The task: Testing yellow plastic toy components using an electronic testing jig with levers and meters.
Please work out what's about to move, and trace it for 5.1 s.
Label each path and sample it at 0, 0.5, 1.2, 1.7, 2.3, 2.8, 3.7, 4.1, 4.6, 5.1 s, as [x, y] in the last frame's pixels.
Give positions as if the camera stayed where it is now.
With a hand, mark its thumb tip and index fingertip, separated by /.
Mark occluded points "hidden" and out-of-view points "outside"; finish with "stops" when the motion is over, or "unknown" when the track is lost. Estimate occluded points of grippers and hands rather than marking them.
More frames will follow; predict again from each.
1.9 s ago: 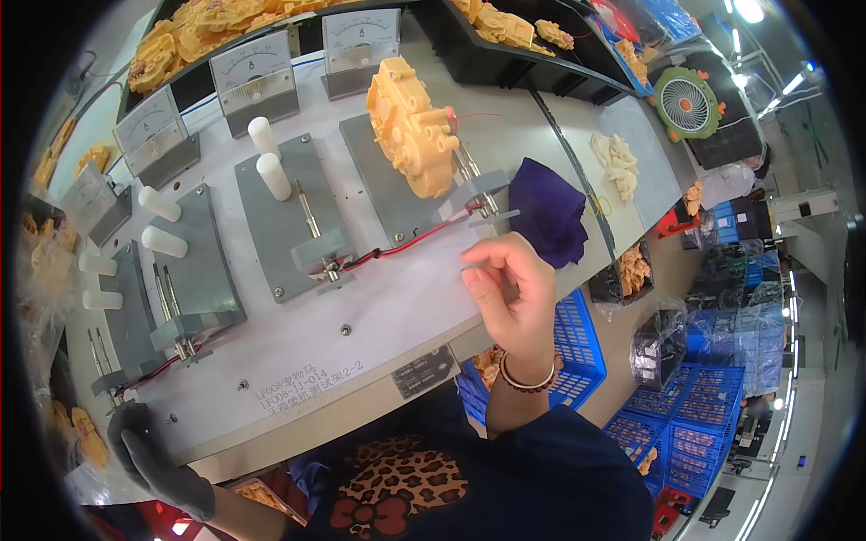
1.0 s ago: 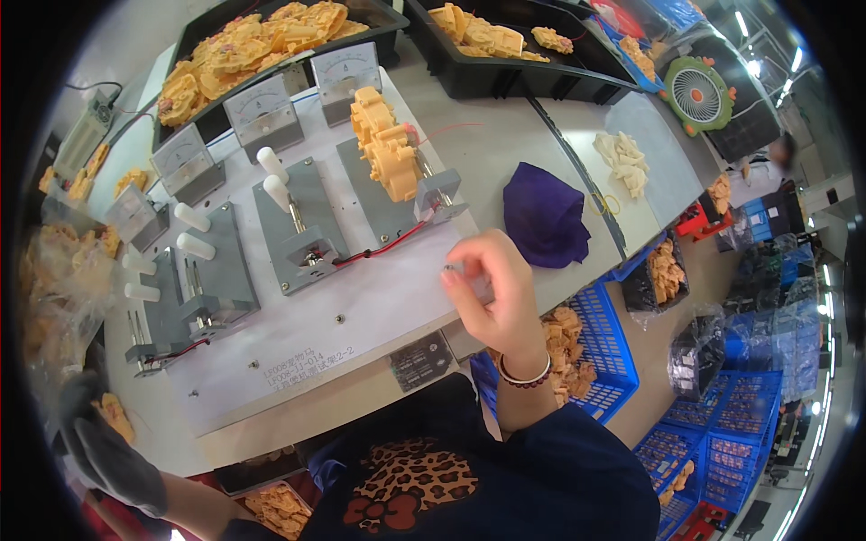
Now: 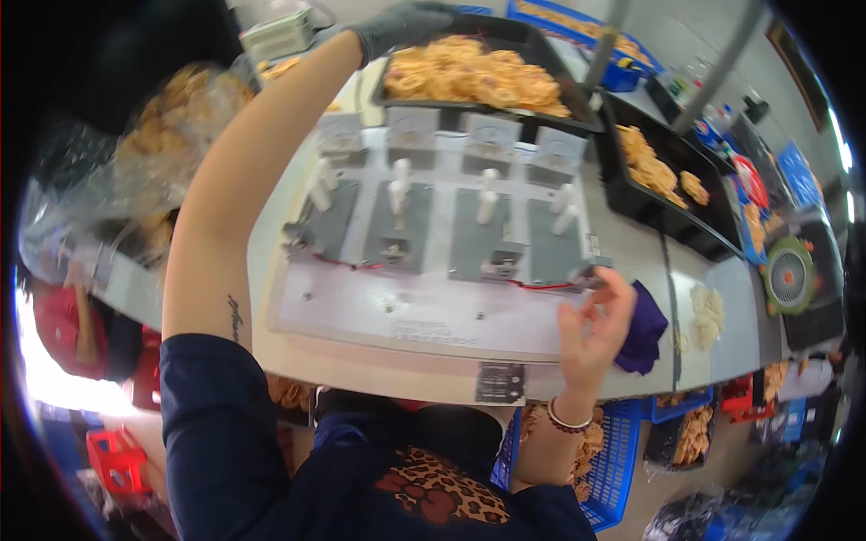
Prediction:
yellow plastic toy gearbox: [296, 128] [296, 128] [325, 154] [268, 208] [303, 164] [311, 188] stops
yellow plastic toy gearbox: [327, 105] [327, 105] [327, 105] [327, 105] [327, 105] [327, 105] [267, 225] [229, 248] [318, 165] [399, 201]
left hand: [448, 22]/[455, 20] [261, 220]/[265, 224] [324, 171]/[324, 152] [270, 237]/[271, 192] [301, 193]/[327, 148] [288, 151]/[310, 109] [270, 245]/[262, 222] [189, 230]/[228, 225] [307, 131]/[325, 108] [412, 190]/[413, 146]
right hand: [567, 308]/[603, 273] [556, 394]/[579, 376] [451, 394]/[444, 391] [304, 330]/[316, 247] [306, 329]/[293, 265] [308, 326]/[305, 254] [417, 327]/[430, 277] [395, 298]/[417, 232] [405, 328]/[393, 278] [399, 323]/[400, 257]

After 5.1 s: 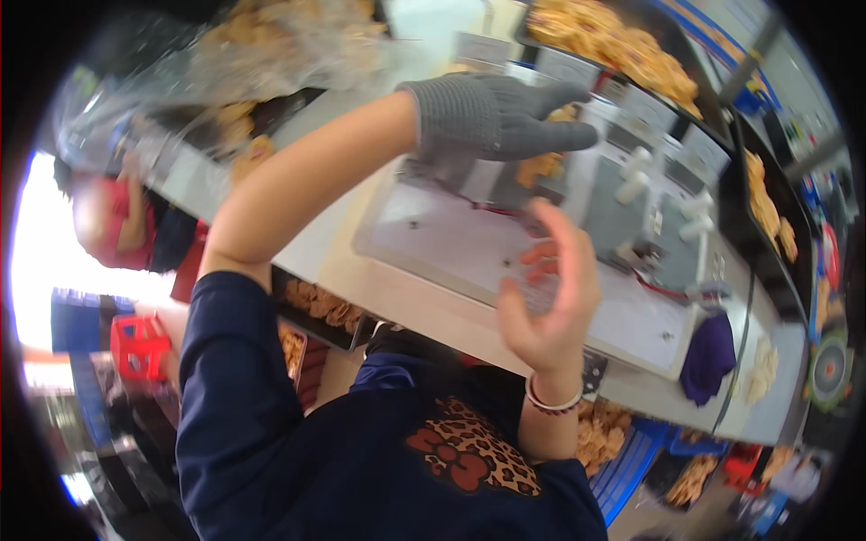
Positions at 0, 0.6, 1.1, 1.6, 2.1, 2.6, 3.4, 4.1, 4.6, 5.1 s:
yellow plastic toy gearbox: [252, 158] [264, 157] [310, 183] [344, 203] [308, 178] [445, 95] [637, 189] stops
yellow plastic toy gearbox: hidden hidden hidden hidden hidden hidden hidden hidden [276, 125] [371, 94]
yellow plastic toy gearbox: hidden hidden hidden hidden hidden hidden hidden hidden [320, 134] [341, 148]
left hand: [574, 143]/[572, 96] [278, 175]/[255, 158] [317, 205]/[293, 180] [347, 219]/[339, 178] [262, 164]/[314, 141] [456, 100]/[475, 49] [494, 208]/[541, 193] [286, 102]/[277, 85] [274, 142]/[254, 115] [326, 128]/[332, 58]
right hand: [516, 281]/[541, 210] [597, 353]/[614, 314] [629, 358]/[634, 339] [638, 360]/[642, 344] [641, 306]/[684, 263] [606, 314]/[643, 275] [640, 359]/[683, 331] [674, 406]/[683, 399] [700, 371]/[720, 355] [686, 323]/[726, 296]

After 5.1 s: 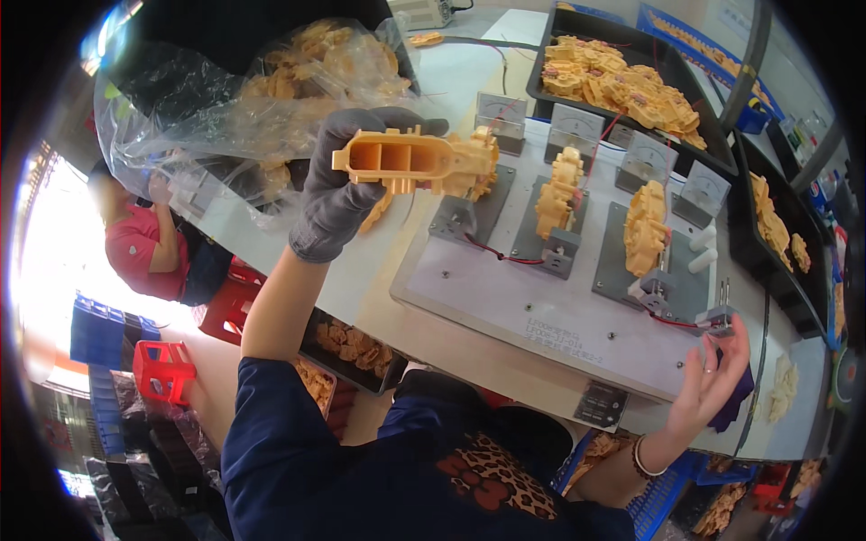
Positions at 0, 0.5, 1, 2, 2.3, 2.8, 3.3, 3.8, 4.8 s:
yellow plastic toy gearbox: [410, 161] [690, 229] [705, 275] [711, 264] stops
left hand: [372, 190]/[374, 126] [719, 186]/[722, 161] [729, 246]/[715, 212] [491, 305]/[491, 295] [532, 319]/[529, 318] [525, 314]/[523, 313] [425, 279]/[426, 269] [430, 239]/[414, 225] [426, 242]/[415, 233]
right hand: [699, 353]/[737, 322] [681, 355]/[710, 339] [679, 355]/[702, 350] [606, 343]/[615, 347] [611, 356]/[626, 349] [628, 351]/[637, 351] [622, 337]/[627, 344] stops

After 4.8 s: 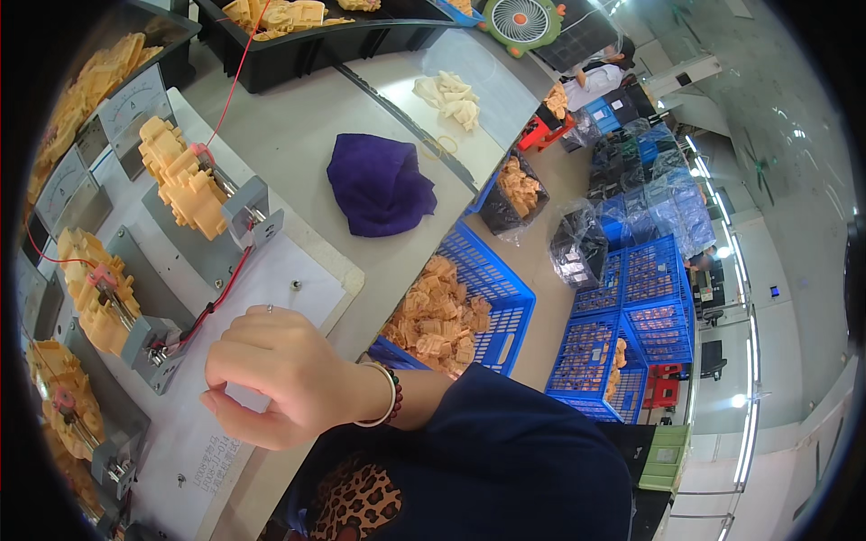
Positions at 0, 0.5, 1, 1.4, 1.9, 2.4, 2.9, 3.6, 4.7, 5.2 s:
left hand: [138, 524]/[132, 525] [137, 522]/[134, 525] outside/[150, 540] [165, 526]/[160, 529] [160, 521]/[158, 528] [159, 520]/[157, 527] [165, 530]/[153, 528] [193, 464]/[178, 469] [158, 511]/[154, 511] outside
right hand: [218, 391]/[233, 390] [222, 390]/[237, 389] [222, 399]/[229, 397] [245, 367]/[264, 362] [238, 367]/[260, 360] [239, 362]/[260, 359] [236, 369]/[241, 350] [316, 264]/[326, 247] [247, 317]/[249, 307] [271, 328]/[272, 309]

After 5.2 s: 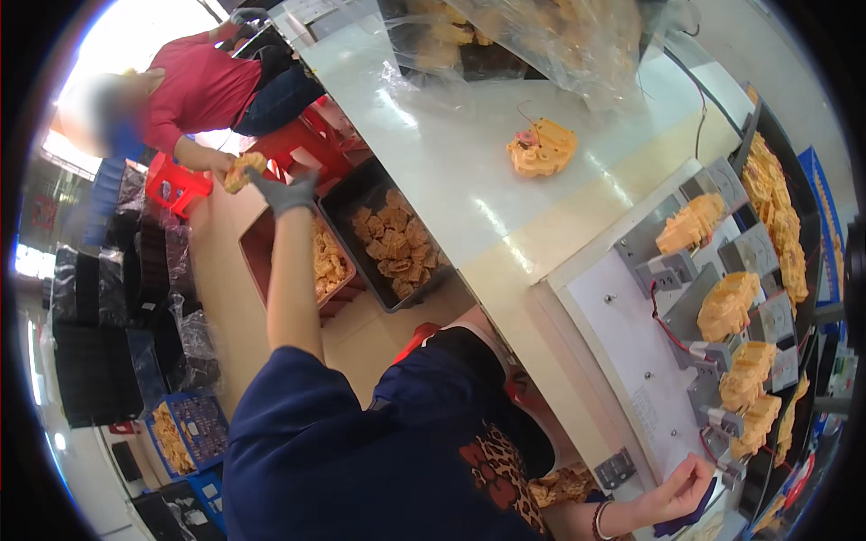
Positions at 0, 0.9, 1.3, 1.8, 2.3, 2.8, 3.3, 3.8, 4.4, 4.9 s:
yellow plastic toy gearbox: [245, 172] outside [641, 459] [695, 397] [694, 380] [692, 361] hidden hidden hidden hidden
left hand: [254, 171]/[271, 169] [580, 522]/[624, 494] [595, 411]/[605, 415] [583, 387]/[598, 385] [590, 386]/[606, 385] [583, 406]/[596, 395] [579, 398]/[594, 392] [582, 312]/[605, 297] [599, 291]/[609, 282] [591, 291]/[605, 283]
right hand: [693, 460]/[693, 456] outside/[595, 534] [651, 446]/[640, 446] [702, 391]/[695, 401] [669, 400]/[671, 421] [688, 371]/[691, 365] [688, 375]/[688, 373] outside [652, 418]/[671, 407] [641, 384]/[658, 373]

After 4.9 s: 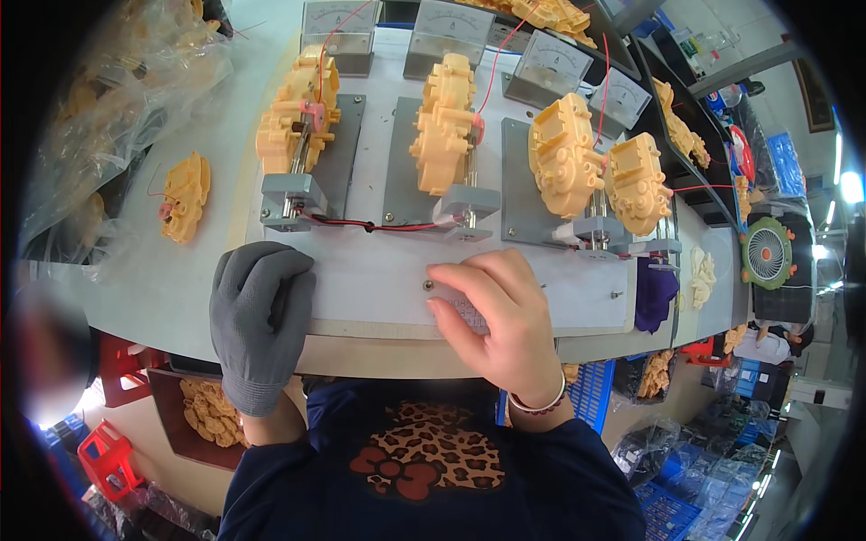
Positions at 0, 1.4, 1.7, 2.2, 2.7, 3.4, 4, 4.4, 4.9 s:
yellow plastic toy gearbox: [298, 112] [298, 112] [298, 112] [298, 112] [298, 112] [307, 106] outside hidden hidden
left hand: [299, 280]/[296, 266] [300, 253]/[281, 263] [294, 260]/[274, 271] [284, 255]/[273, 252] [284, 253]/[271, 245] [305, 112]/[303, 95] outside [292, 373]/[258, 281] [259, 284]/[271, 270]
right hand: [442, 300]/[442, 279] [538, 314]/[560, 306] [528, 299]/[549, 293] [519, 299]/[543, 291] [520, 306]/[539, 291] [312, 329]/[275, 247] [373, 339]/[372, 283] [428, 300]/[435, 288] [420, 301]/[432, 286]

